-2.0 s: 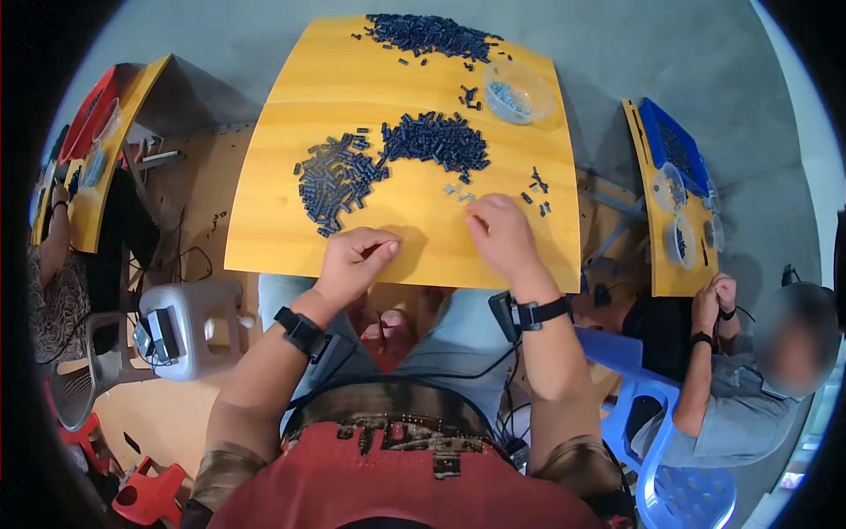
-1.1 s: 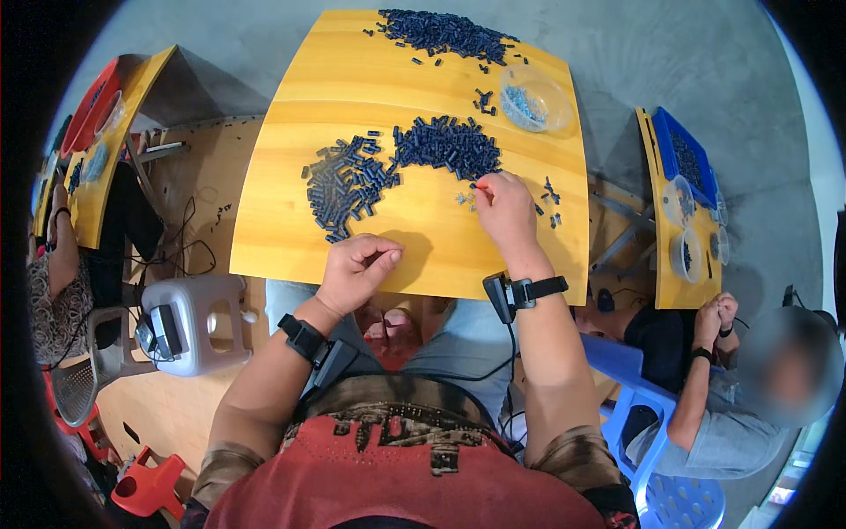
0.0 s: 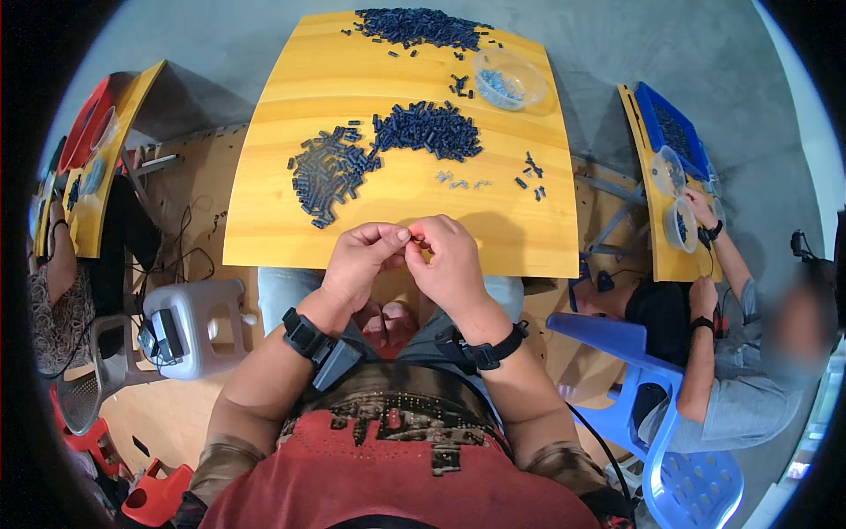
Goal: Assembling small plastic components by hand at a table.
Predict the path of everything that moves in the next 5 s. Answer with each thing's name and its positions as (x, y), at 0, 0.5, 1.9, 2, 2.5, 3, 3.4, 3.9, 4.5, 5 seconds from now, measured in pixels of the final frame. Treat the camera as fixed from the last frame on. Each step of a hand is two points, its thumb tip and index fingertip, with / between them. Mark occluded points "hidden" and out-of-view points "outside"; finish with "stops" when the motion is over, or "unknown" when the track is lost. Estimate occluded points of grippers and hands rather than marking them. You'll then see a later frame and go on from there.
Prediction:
small dark plastic plug: (416, 241) (412, 241) (416, 255) (416, 256) (398, 219) stops
left hand: (399, 235)/(406, 236) (397, 239)/(409, 238) (405, 256)/(413, 257) (405, 256)/(411, 257) (392, 230)/(394, 226) (386, 232)/(391, 229) stops
right hand: (409, 246)/(413, 236) (421, 254)/(422, 244) (421, 265)/(420, 252) (419, 265)/(417, 252) (463, 190)/(465, 186) (454, 176)/(456, 176) (460, 174)/(463, 175) (462, 178)/(464, 175) (457, 176)/(463, 173) (444, 211)/(444, 198)

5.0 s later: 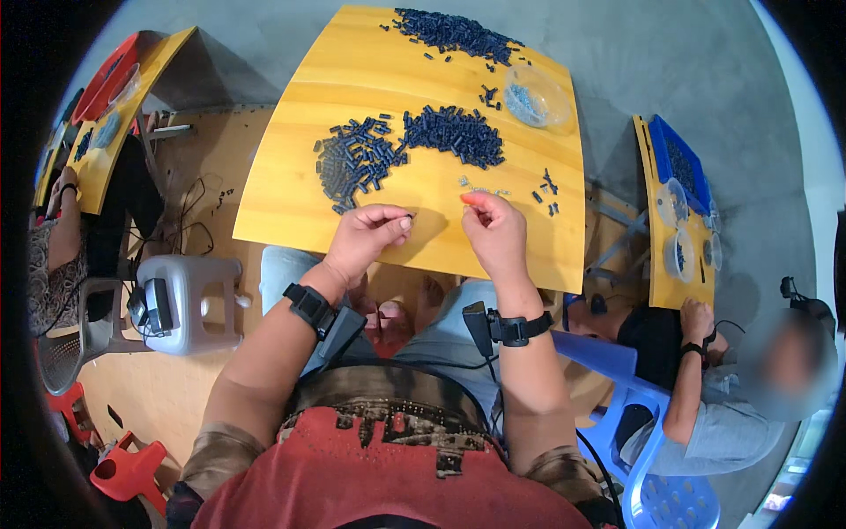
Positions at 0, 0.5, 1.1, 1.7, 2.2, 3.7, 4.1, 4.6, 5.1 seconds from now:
small dark plastic plug: (411, 216) (427, 269) (429, 289) (431, 296) (427, 294) (419, 288) (408, 241) (404, 215) (399, 212)
tiny pale insert: (464, 202) (447, 257) (437, 287) (436, 294) (431, 292) hidden (409, 239) (405, 213) (400, 211)
left hand: (401, 225)/(406, 220) (419, 277)/(426, 271) (423, 300)/(428, 292) (430, 305)/(434, 299) (426, 303)/(431, 299) (416, 289)/(421, 294) (403, 250)/(406, 249) (400, 223)/(402, 219) (395, 223)/(397, 216)
right hand: (463, 215)/(464, 202) (452, 259)/(449, 253) (445, 289)/(441, 280) (440, 293)/(439, 287) (434, 297)/(437, 291) (425, 305)/(429, 287) (479, 247)/(484, 239) (490, 191)/(493, 185) (475, 172)/(475, 168)

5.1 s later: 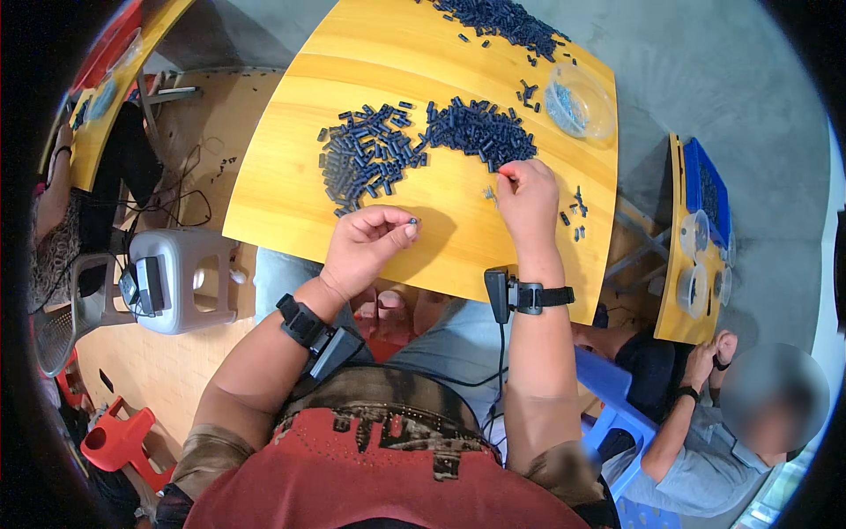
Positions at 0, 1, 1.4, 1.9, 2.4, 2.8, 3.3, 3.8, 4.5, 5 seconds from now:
small dark plastic plug: (414, 221) (412, 220) (409, 218) (411, 220) (411, 220) (413, 221) (416, 223) (417, 223) (418, 216) (422, 278)
tiny pale insert: (415, 220) (414, 218) (410, 218) (413, 218) (413, 219) (414, 221) (418, 222) (418, 223) (419, 216) (423, 278)
small dark plastic piece: hidden hidden hidden hidden hidden hidden hidden hidden (492, 213) (446, 293)
left hand: (408, 234)/(411, 225) (408, 232)/(412, 223) (403, 230)/(407, 221) (407, 233)/(411, 223) (407, 233)/(411, 224) (406, 233)/(411, 223) (412, 235)/(414, 226) (412, 235)/(416, 228) (413, 229)/(417, 224) (412, 283)/(418, 279)
right hand: (503, 181)/(504, 176) (466, 228)/(467, 222) (462, 228)/(464, 223) (463, 229)/(464, 221) (464, 228)/(466, 223) (464, 228)/(468, 220) (511, 176)/(511, 171) (502, 173)/(503, 170) (490, 223)/(496, 220) (452, 301)/(459, 298)

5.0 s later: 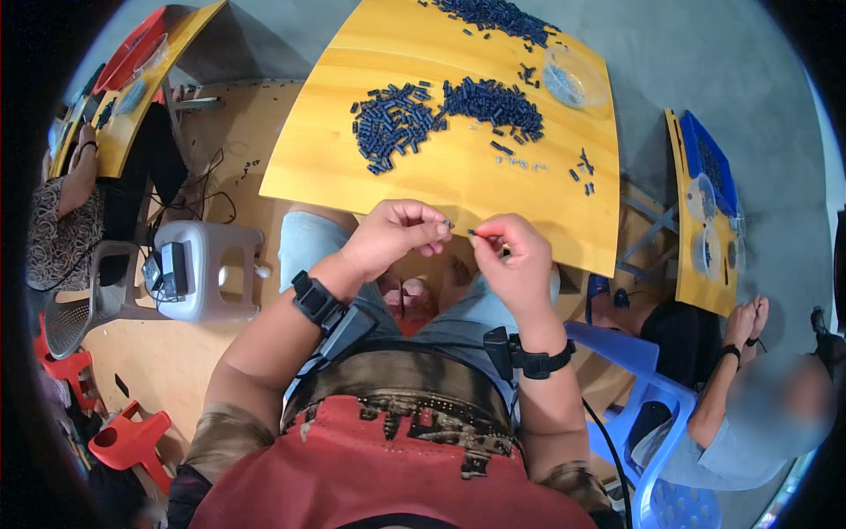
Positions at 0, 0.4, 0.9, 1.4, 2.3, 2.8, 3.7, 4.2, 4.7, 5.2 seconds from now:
small dark plastic plug: (448, 224) (444, 269) (448, 281) (449, 284) (450, 288) (452, 295) (451, 291) (448, 289) (450, 292) (448, 280)
small dark plastic piece: (472, 233) (445, 283) (451, 292) hidden hidden hidden hidden hidden hidden hidden
left hand: (439, 227)/(444, 227) (439, 270)/(442, 273) (439, 285)/(442, 282) (446, 293)/(448, 285) (449, 299)/(450, 292) (450, 303)/(453, 297) (446, 297)/(451, 304) (443, 297)/(448, 302) stops
right hand: (478, 240)/(484, 236) (455, 288)/(458, 284) (456, 298)/(458, 291) (456, 301)/(459, 289) (472, 283)/(470, 279) (465, 287)/(466, 281) (457, 287)/(461, 285) (451, 296)/(453, 291) (447, 309)/(455, 289) (445, 308)/(451, 289)

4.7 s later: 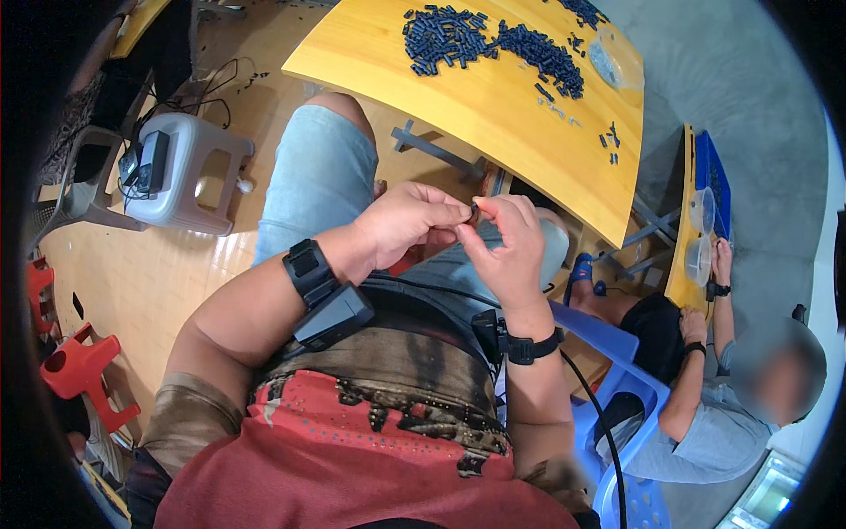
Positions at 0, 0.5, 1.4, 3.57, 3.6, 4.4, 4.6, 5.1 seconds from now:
small dark plastic plug: (473, 212) (470, 201) (465, 185) hidden hidden (477, 173) (476, 172) hidden
left hand: (466, 214)/(467, 220) (464, 214)/(466, 220) (464, 193)/(466, 205) (477, 179)/(485, 186) stops
right hand: (465, 230)/(481, 209) (462, 229)/(476, 208) (463, 210)/(477, 181) (483, 186)/(496, 148) stops

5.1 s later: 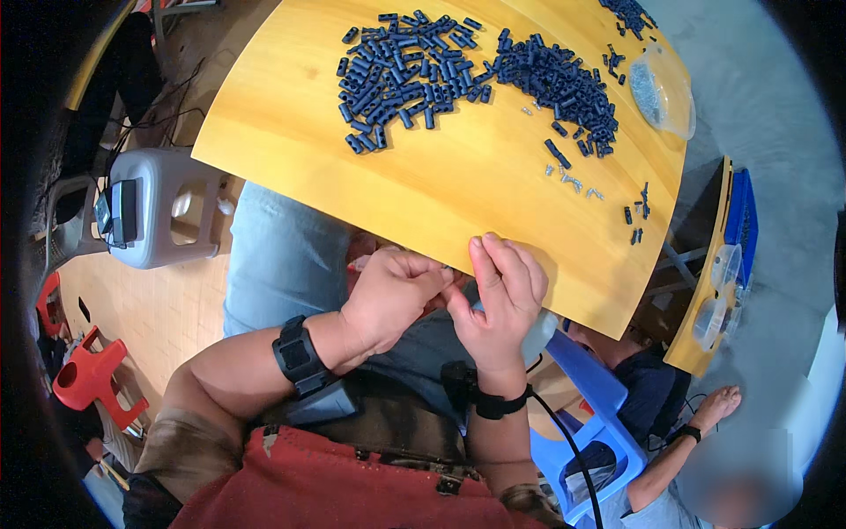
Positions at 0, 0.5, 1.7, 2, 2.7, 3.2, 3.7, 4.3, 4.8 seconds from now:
small dark plastic plug: hidden hidden hidden hidden hidden hidden (479, 231) (477, 253) (473, 258)
dark plastic sleeve: (551, 147) (551, 147) (551, 147) (551, 147) (551, 147) (557, 138) (495, 245) (490, 256) (485, 262)
left hand: (448, 275)/(460, 277) (445, 275)/(454, 282) (431, 314)/(441, 320) (411, 297)/(425, 301) (386, 275)/(400, 286) (408, 230)/(428, 233) (464, 220)/(466, 222) (455, 248)/(466, 241) (452, 254)/(465, 246)
right hand: (457, 283)/(475, 245) (452, 294)/(467, 267) (552, 327)/(556, 319) (484, 303)/(486, 292) (558, 167)/(566, 160) (546, 151)/(553, 148) (479, 249)/(491, 237) (493, 267)/(500, 254) (488, 269)/(492, 253)

